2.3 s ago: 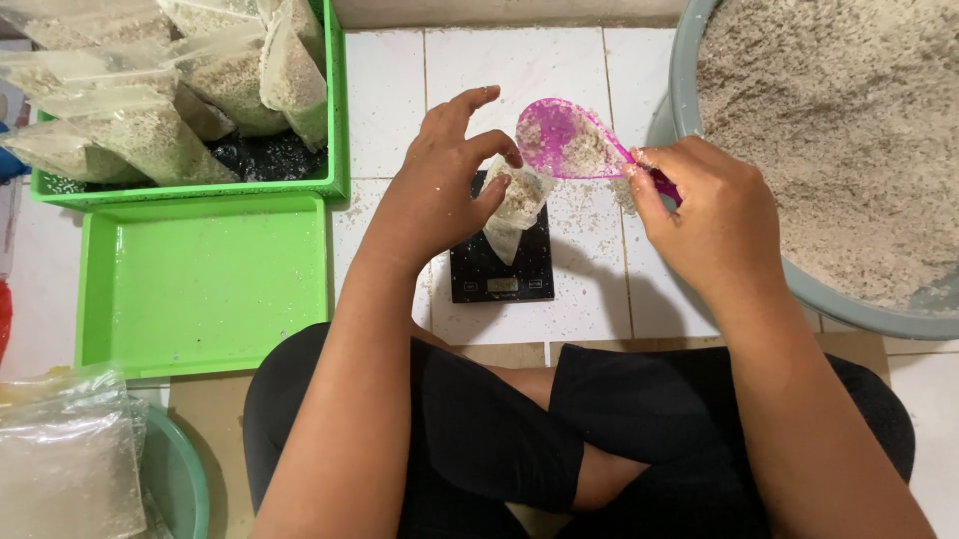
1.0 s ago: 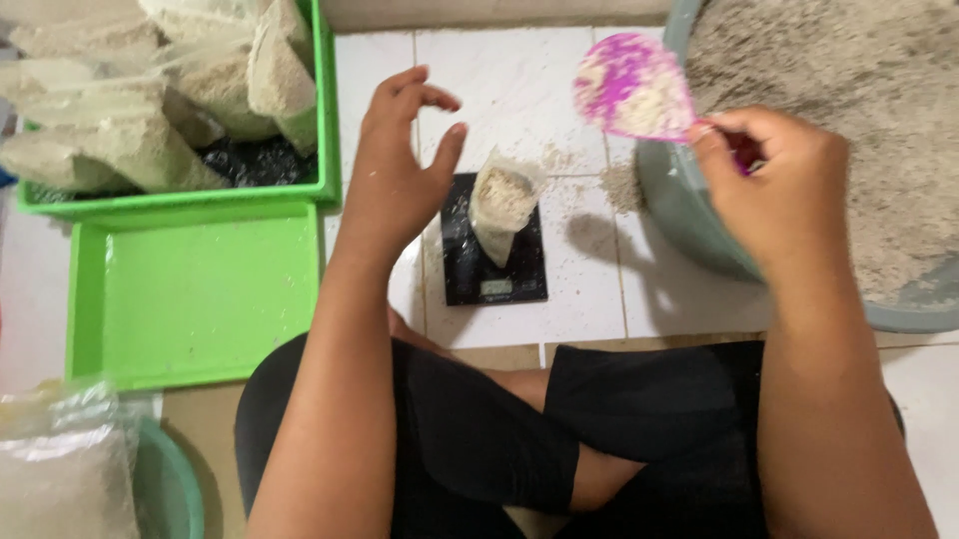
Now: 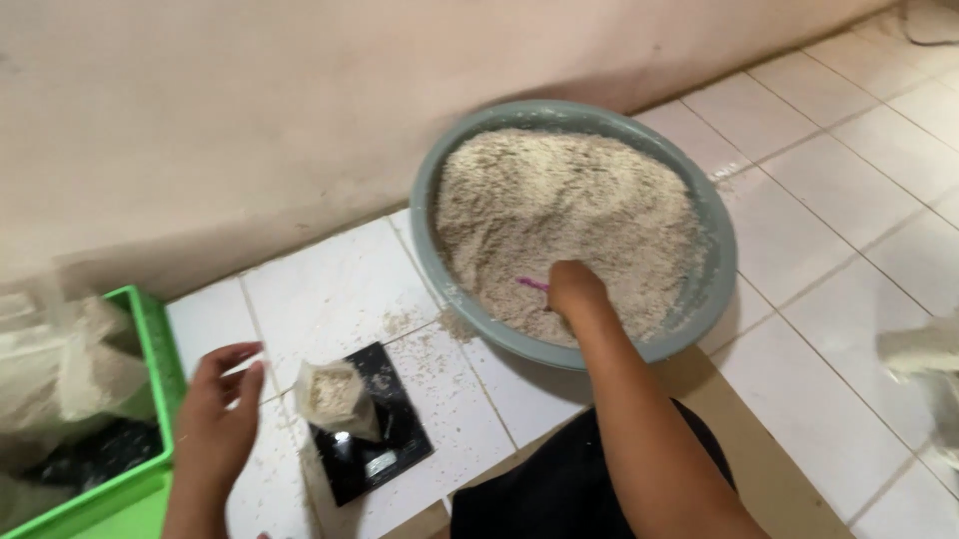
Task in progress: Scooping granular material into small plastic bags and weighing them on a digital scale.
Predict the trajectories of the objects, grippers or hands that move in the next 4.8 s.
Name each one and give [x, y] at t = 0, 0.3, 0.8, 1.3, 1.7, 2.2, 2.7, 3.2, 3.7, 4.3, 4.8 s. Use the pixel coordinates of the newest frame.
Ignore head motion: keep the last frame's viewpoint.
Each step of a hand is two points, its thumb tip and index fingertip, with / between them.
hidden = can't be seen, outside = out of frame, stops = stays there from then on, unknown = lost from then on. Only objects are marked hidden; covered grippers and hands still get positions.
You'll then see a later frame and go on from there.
pink plastic scoop: [536, 286] [556, 290] stops
small clear plastic bag of granules: [339, 400] [339, 400] [325, 400] [336, 399] [326, 390] [216, 452] [223, 463] [239, 472] outside hidden hidden
left hand: [258, 373]/[252, 354] [272, 386]/[287, 355] [290, 404]/[296, 359] [316, 400]/[309, 382] [306, 395]/[293, 385] [189, 465]/[178, 466] [195, 465]/[197, 471] [216, 475]/[216, 466] outside unknown
right hand: [554, 307]/[563, 300] [432, 333]/[434, 319] [370, 393]/[368, 395] [366, 375]/[364, 381] [371, 360]/[370, 364] [252, 412]/[239, 416] [252, 434]/[245, 437] [260, 446]/[250, 438] outside unknown

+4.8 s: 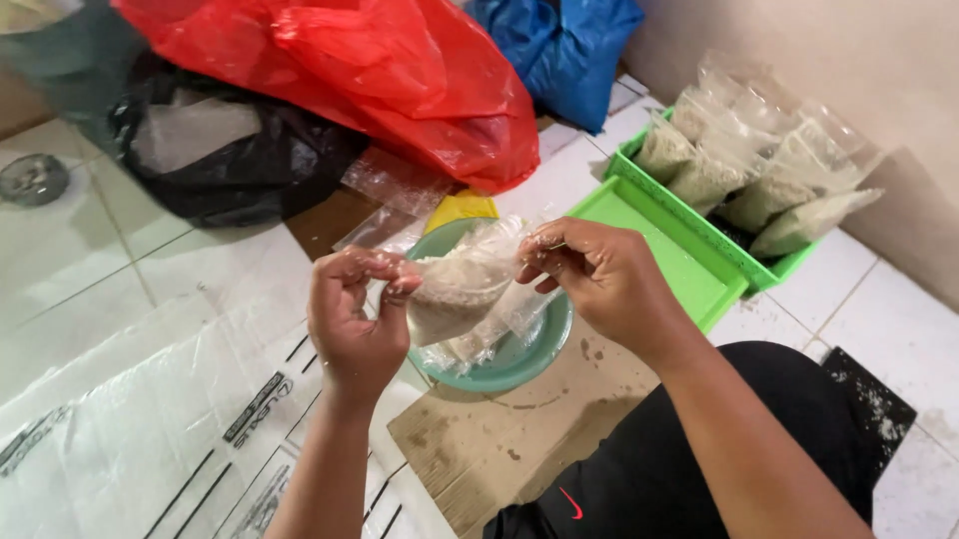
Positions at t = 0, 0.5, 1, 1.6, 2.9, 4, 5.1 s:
small clear plastic bag of granules: [457, 290] [470, 282] [588, 288] outside [893, 414] [916, 417] [919, 415]
left hand: [413, 269]/[383, 263] [434, 282]/[409, 273] [517, 272]/[481, 246] outside [838, 364]/[858, 335] [859, 395]/[902, 370] [887, 412]/[917, 377]
right hand: [538, 254]/[526, 259] [528, 264]/[514, 265] [691, 277]/[682, 284] outside outside [958, 450]/outside [946, 448]/outside

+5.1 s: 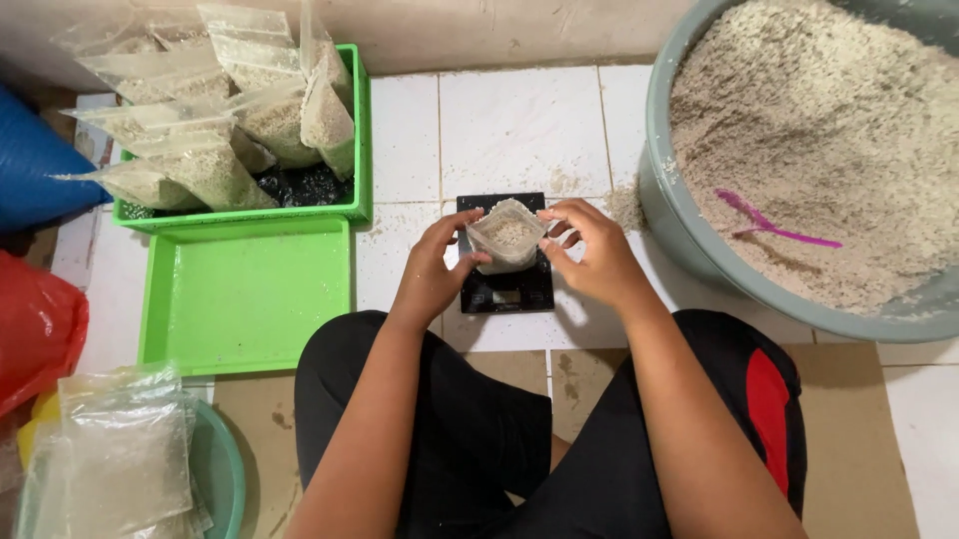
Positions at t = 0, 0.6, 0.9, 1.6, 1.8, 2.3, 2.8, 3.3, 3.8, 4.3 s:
small clear plastic bag of granules: [506, 238] [511, 234] [512, 229] [510, 230] [509, 233] [510, 242] [436, 239] [387, 252] [465, 244] [501, 238]
left hand: [492, 256]/[481, 211] [489, 232]/[486, 224] [496, 239]/[491, 221] [492, 234]/[485, 218] [497, 240]/[492, 221] [493, 238]/[491, 227] [405, 227]/[401, 225] [360, 253]/[351, 239] [432, 234]/[431, 228] [485, 248]/[485, 213]
right hand: [540, 243]/[541, 217] [541, 219]/[542, 218] [525, 250]/[529, 211] [537, 232]/[535, 222] [537, 232]/[533, 223] [542, 226]/[538, 226] [485, 219]/[477, 222] [424, 242]/[424, 243] [511, 229]/[505, 227] [515, 253]/[516, 215]

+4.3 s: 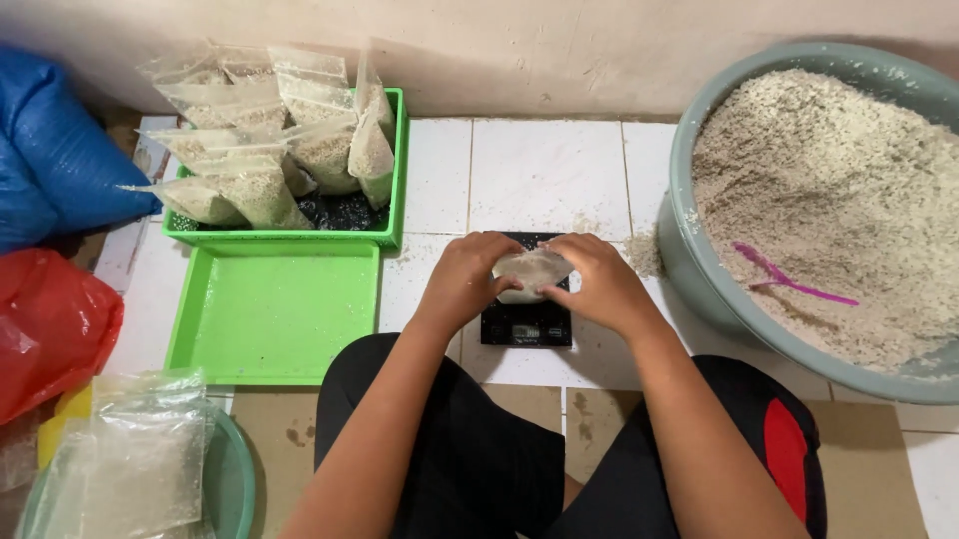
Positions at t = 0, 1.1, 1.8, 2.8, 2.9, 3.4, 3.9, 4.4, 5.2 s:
small clear plastic bag of granules: [530, 274] [538, 281] [482, 263] [293, 196] [293, 195] [294, 196] [294, 183] [296, 193] [296, 193]
left hand: [515, 282]/[518, 250] [527, 271]/[521, 271] [464, 234]/[459, 242] [275, 187]/[267, 169] [274, 191]/[254, 155] [329, 220]/[271, 219] [323, 214]/[292, 216] [303, 226]/[265, 214] [262, 209]/[196, 224]
right hand: [542, 290]/[546, 254] [570, 273]/[568, 273] [613, 285]/[612, 269] [600, 340]/[583, 324] [596, 336]/[583, 323] [594, 335]/[583, 328] [584, 340]/[577, 333] [589, 342]/[584, 336] [597, 342]/[590, 337]

